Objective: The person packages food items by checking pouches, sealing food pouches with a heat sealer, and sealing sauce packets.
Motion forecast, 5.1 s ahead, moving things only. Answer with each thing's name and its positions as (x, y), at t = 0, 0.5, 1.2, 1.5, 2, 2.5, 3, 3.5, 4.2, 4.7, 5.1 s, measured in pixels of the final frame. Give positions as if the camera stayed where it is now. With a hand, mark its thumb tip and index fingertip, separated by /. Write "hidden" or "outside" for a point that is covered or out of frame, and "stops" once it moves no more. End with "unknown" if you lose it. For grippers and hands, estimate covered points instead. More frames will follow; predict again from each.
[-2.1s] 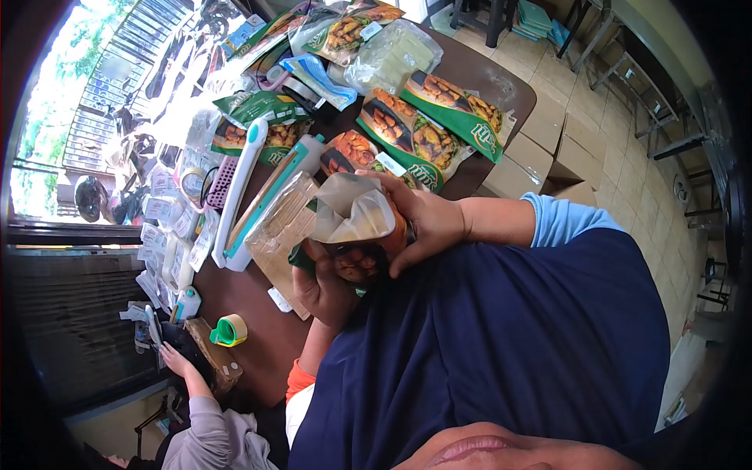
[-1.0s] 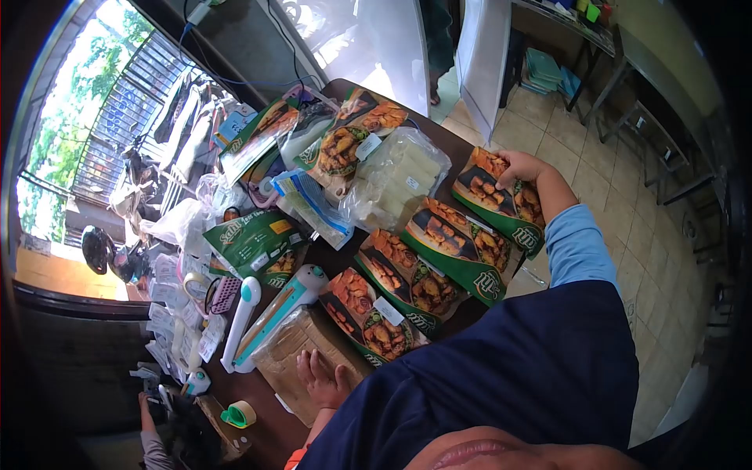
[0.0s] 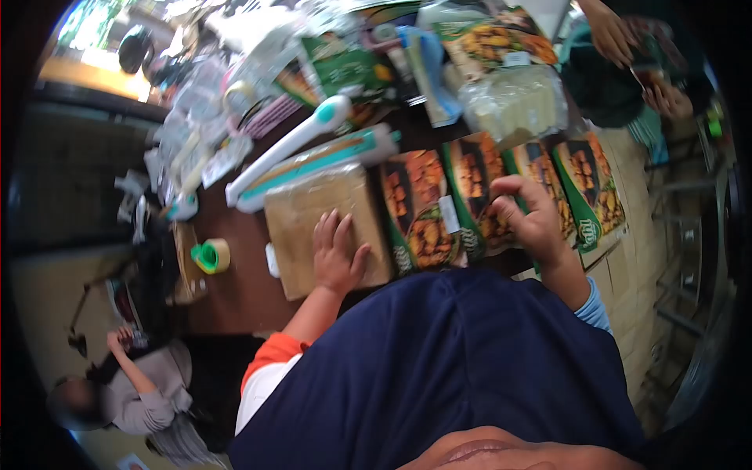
flat taped cardboard box: (327, 229) (321, 238) (321, 238) (321, 238) (321, 238) (321, 238) (321, 238) (325, 241) (263, 273) stops
small white folded tissue: (271, 260) (271, 260) (280, 254) (247, 234) (243, 223) stops
clear packet of red sauce: hidden hidden hidden (451, 251) (451, 251) (451, 251) (426, 246) (247, 329) (210, 333) (262, 287) (282, 234)
left hand: (367, 246)/(348, 218) (297, 269)/(279, 262) (289, 268)/(263, 249) (256, 244)/(227, 235) (353, 300)/(349, 290) (449, 233)/(426, 223) (416, 234)/(414, 232) (242, 307)/(238, 307) (210, 313)/(208, 314) (255, 269)/(254, 272) (271, 214)/(271, 217)
right hand: (498, 203)/(498, 186) (369, 267)/(385, 224) (371, 305)/(382, 280) (394, 335)/(406, 312) (466, 286)/(466, 274) (479, 294)/(475, 285) (416, 283)/(414, 268) (343, 267)/(351, 218) (288, 294)/(278, 262) (296, 253)/(294, 253) (311, 205)/(310, 205)

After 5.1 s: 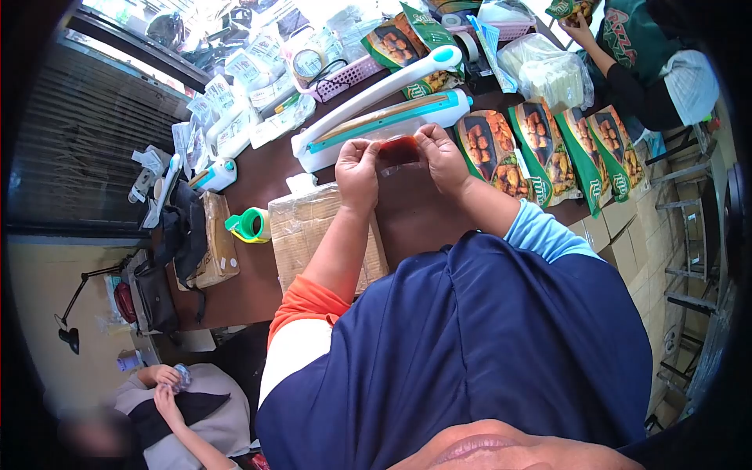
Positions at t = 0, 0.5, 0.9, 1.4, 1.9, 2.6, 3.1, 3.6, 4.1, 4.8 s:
clear packet of red sauce: (398, 152) (405, 130) (401, 131) (396, 132) (392, 133) (390, 123) (400, 123) (401, 132) stops
left hand: (374, 142)/(372, 146) (383, 134)/(381, 136) (384, 132)/(385, 134) (376, 128)/(374, 135) (359, 76)/(352, 82) (379, 125)/(380, 123) (380, 125)/(379, 127) (384, 127)/(388, 128) (382, 121)/(382, 125) (371, 78)/(361, 89)
right hand: (419, 135)/(415, 136) (412, 145)/(401, 127) (404, 144)/(395, 134) (396, 133)/(390, 130) (393, 127)/(390, 130) (400, 125)/(387, 123) (409, 117)/(398, 118) (411, 122)/(401, 122) (400, 133)/(395, 131) (395, 126)/(393, 129)

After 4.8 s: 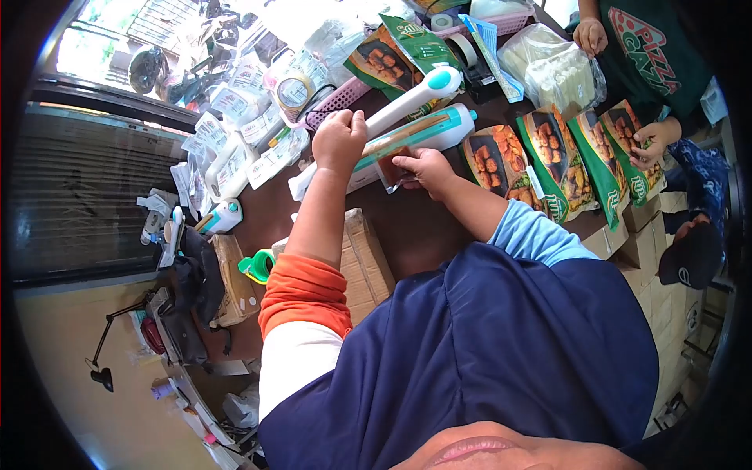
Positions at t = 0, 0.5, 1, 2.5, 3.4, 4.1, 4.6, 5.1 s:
clear packet of red sauce: (395, 168) (394, 168) (395, 165) (396, 161) (391, 163) (433, 123) (608, 322) (520, 305)
left hand: (360, 112)/(351, 124) (375, 121)/(368, 130) (376, 123)/(371, 131) (374, 126)/(370, 122) (373, 121)/(364, 116) (335, 191)/(334, 189) (367, 275)/(373, 266) (428, 283)/(432, 285)
right hand: (395, 159)/(393, 159) (394, 157)/(392, 158) (394, 156)/(395, 160) (397, 161)/(396, 161) (397, 167)/(395, 162) (449, 145)/(445, 106) (574, 278)/(570, 204) (511, 300)/(504, 271)

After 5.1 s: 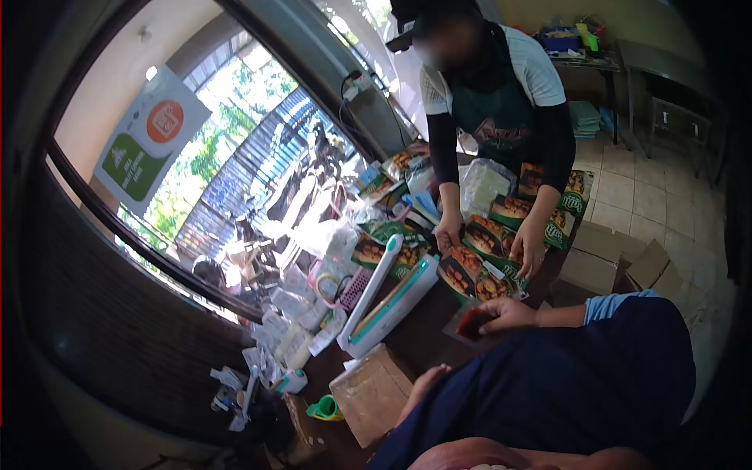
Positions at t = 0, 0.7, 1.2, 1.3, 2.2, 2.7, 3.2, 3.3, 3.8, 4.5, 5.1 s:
clear packet of red sauce: (472, 323) (484, 254) (498, 222) (496, 221) (494, 244) (490, 218) (479, 193) (479, 193) (479, 193) hidden hidden
left hand: (441, 364)/(447, 367) (404, 315)/(413, 313) (478, 358)/(480, 329) (482, 334)/(483, 305) (477, 336)/(468, 322) (509, 312)/(511, 312) (402, 232)/(412, 234) (336, 237)/(363, 227) (448, 191)/(460, 198) (500, 185)/(502, 201) (422, 299)/(425, 311)
right hand: (480, 332)/(469, 320) (493, 263)/(486, 240) (513, 231)/(511, 207) (508, 235)/(505, 211) (512, 248)/(505, 239) (502, 224)/(495, 217) (498, 201)/(489, 201) (509, 205)/(501, 205) (558, 254)/(555, 254) (560, 264)/(558, 261) (567, 264)/(566, 259)

